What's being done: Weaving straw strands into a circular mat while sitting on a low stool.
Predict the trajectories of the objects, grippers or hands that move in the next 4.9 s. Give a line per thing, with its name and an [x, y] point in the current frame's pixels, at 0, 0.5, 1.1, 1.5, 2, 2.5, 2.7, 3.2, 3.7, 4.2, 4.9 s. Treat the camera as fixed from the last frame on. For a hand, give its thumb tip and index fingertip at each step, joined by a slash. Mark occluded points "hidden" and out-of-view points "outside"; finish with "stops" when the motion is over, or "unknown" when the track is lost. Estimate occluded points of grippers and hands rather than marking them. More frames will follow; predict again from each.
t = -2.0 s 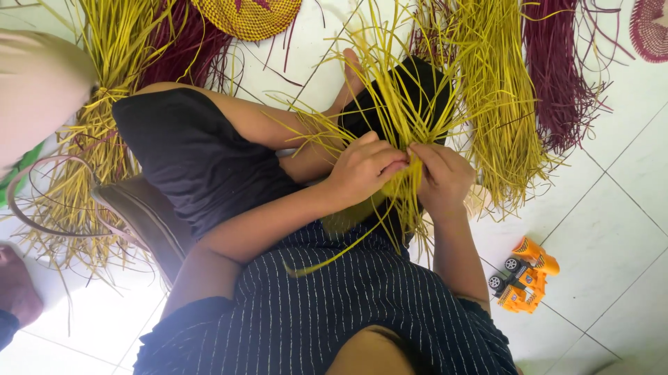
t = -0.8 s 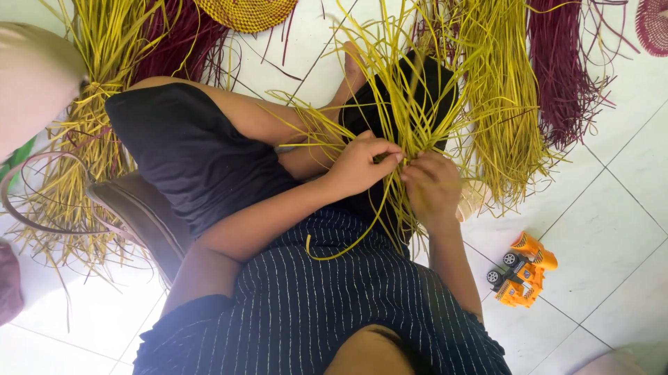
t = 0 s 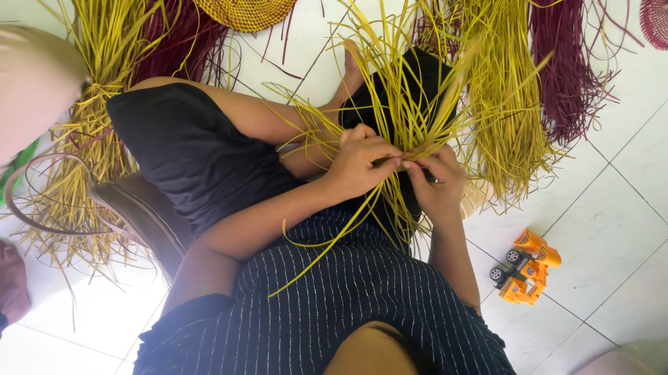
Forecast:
unfinished yellow straw mat with loose strands: [407, 152] [398, 157] [407, 154] [414, 147] [417, 143] [413, 143] [416, 146] [411, 143] [410, 138] stops
left hand: [399, 158]/[400, 159] [394, 156]/[397, 153] [400, 159]/[397, 162] [406, 149]/[405, 152] [411, 151]/[413, 156] [408, 150]/[402, 151] [412, 155]/[410, 155] [406, 156]/[404, 160] [407, 140]/[404, 144] [406, 133]/[406, 136] [399, 147]/[398, 144]
right hand: [402, 157]/[406, 156] [395, 170]/[392, 171] [410, 166]/[414, 168] [414, 166]/[422, 159] [410, 162]/[408, 156] [408, 167]/[399, 168] [423, 150]/[422, 151] [410, 148]/[416, 141] [386, 175]/[399, 160] [452, 209]/[441, 199] [395, 152]/[396, 151]

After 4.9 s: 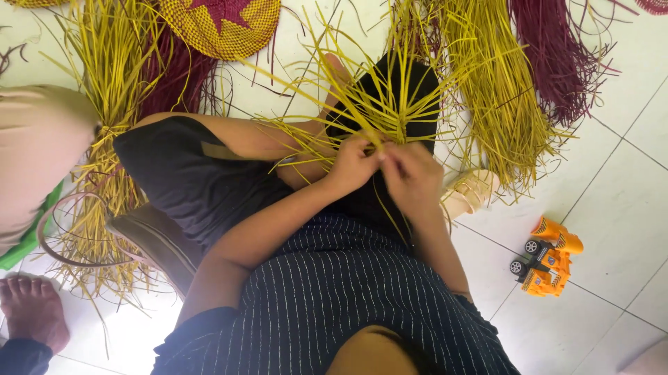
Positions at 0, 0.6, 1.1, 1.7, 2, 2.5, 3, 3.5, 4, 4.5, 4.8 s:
left hand: [388, 147]/[387, 145] [394, 144]/[393, 146] [398, 144]/[388, 144] [377, 145]/[366, 151] [372, 141]/[363, 148] [379, 141]/[366, 149] [361, 161]/[372, 152] [373, 162]/[368, 150] [368, 146]/[358, 140] [383, 144]/[383, 139] [375, 146]/[373, 147]
right hand: [379, 153]/[379, 152] [383, 173]/[385, 171] [374, 165]/[382, 176] [369, 161]/[380, 174] [368, 158]/[379, 173] [369, 159]/[379, 174] [370, 161]/[380, 175] [372, 156]/[385, 173] [367, 157]/[380, 173] [389, 158]/[382, 147] [385, 138]/[385, 132]

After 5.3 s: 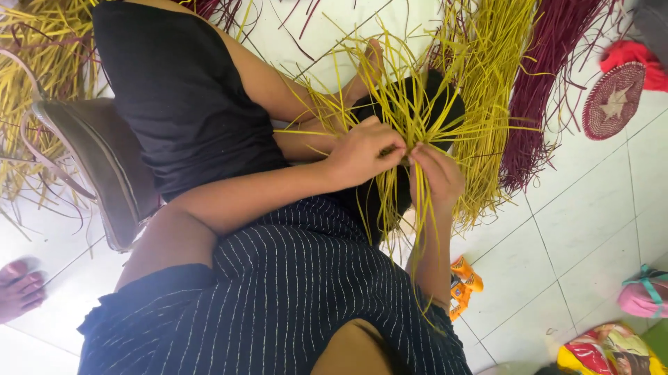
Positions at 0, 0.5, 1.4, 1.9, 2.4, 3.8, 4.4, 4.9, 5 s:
left hand: [403, 152]/[401, 151] [400, 154]/[397, 157] [400, 155]/[395, 158] [402, 155]/[396, 155] [399, 158]/[396, 158] [396, 158]/[396, 157] [401, 162]/[401, 155] [395, 155]/[414, 159] [395, 158]/[417, 159]
right hand: [409, 154]/[410, 150] [410, 146]/[409, 145] [401, 149]/[408, 146] [408, 147]/[411, 144] [391, 168]/[394, 165] [415, 161]/[417, 159] [411, 158]/[410, 158] [418, 161]/[413, 154] [405, 160]/[410, 148]

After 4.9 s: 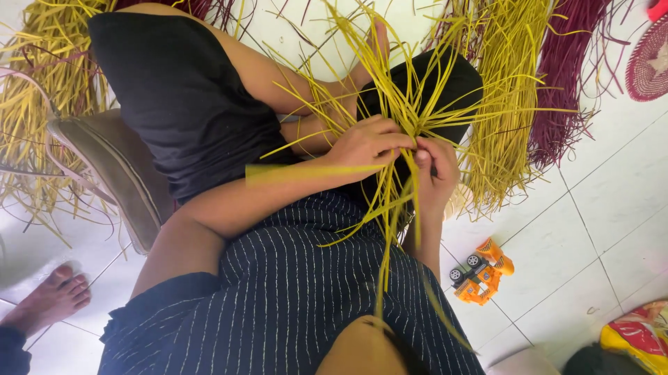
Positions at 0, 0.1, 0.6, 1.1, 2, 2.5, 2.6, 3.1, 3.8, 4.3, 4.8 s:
unfinished yellow straw mat with loose strands: [412, 133] [412, 131] [415, 130] [415, 127] [420, 135] [424, 125] [428, 130] [415, 137] stops
left hand: [398, 141]/[418, 143] [399, 143]/[422, 143] [404, 137]/[407, 134] [405, 134]/[397, 138] [419, 143]/[413, 143] [428, 125]/[410, 136] [428, 131]/[412, 143] [409, 137]/[400, 138] [402, 148]/[393, 139] [395, 136]/[389, 133] [396, 135]/[396, 135]
right hand: [423, 145]/[418, 137] [410, 145]/[415, 131] [420, 144]/[419, 147] [374, 281]/[365, 269] [365, 183]/[371, 171] [499, 203]/[480, 199] [427, 176]/[430, 173] [389, 158]/[398, 178] [390, 151]/[400, 178] [388, 153]/[397, 175] [409, 197]/[394, 184]

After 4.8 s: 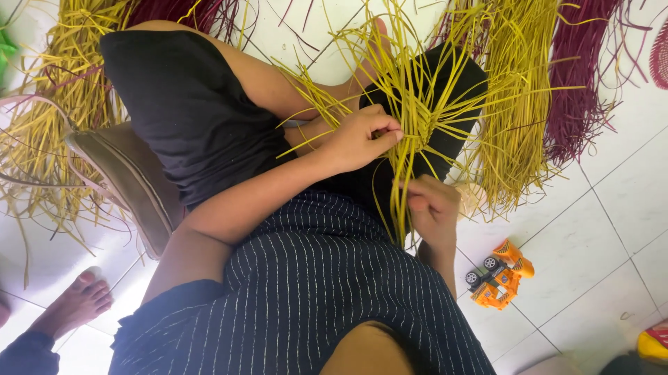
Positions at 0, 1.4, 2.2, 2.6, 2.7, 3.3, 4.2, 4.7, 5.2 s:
unfinished yellow straw mat with loose strands: [414, 135] [408, 141] [411, 137] [405, 136] [407, 133] [409, 134] [410, 131] [408, 123] [414, 132]
left hand: [398, 136]/[399, 137] [402, 143]/[406, 137] [405, 140]/[404, 138] [402, 143]/[397, 144] [402, 137]/[404, 139] [408, 151]/[399, 149] [404, 137]/[405, 136] [402, 129]/[401, 129] [408, 142]/[403, 143]
right hand: [413, 199]/[398, 185] [418, 116]/[416, 125] [411, 135]/[409, 133] [409, 131]/[411, 128] [408, 137]/[409, 135] [410, 132]/[412, 131] [392, 168]/[394, 157] [477, 205]/[458, 196] [388, 175]/[399, 182]

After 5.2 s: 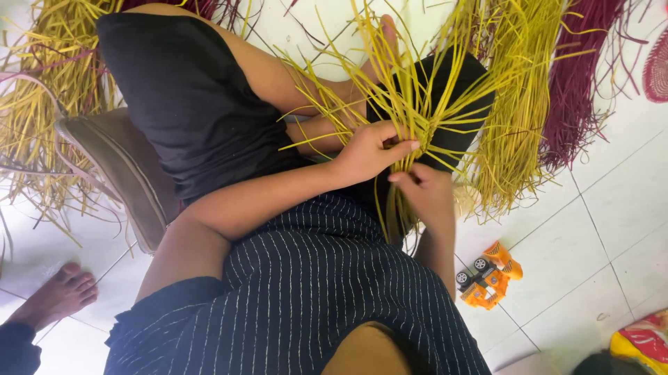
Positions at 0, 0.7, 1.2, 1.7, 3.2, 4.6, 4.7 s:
left hand: [415, 145]/[408, 146] [406, 145]/[402, 138] [417, 144]/[416, 136] [414, 147]/[413, 138] [412, 151]/[409, 146] [397, 216]/[404, 208] [392, 171]/[399, 163]
right hand: [390, 177]/[400, 184] [387, 159]/[403, 184] [431, 154]/[426, 145] [420, 147]/[422, 142] [518, 163]/[518, 163] [438, 160]/[436, 161] [440, 159]/[439, 158]

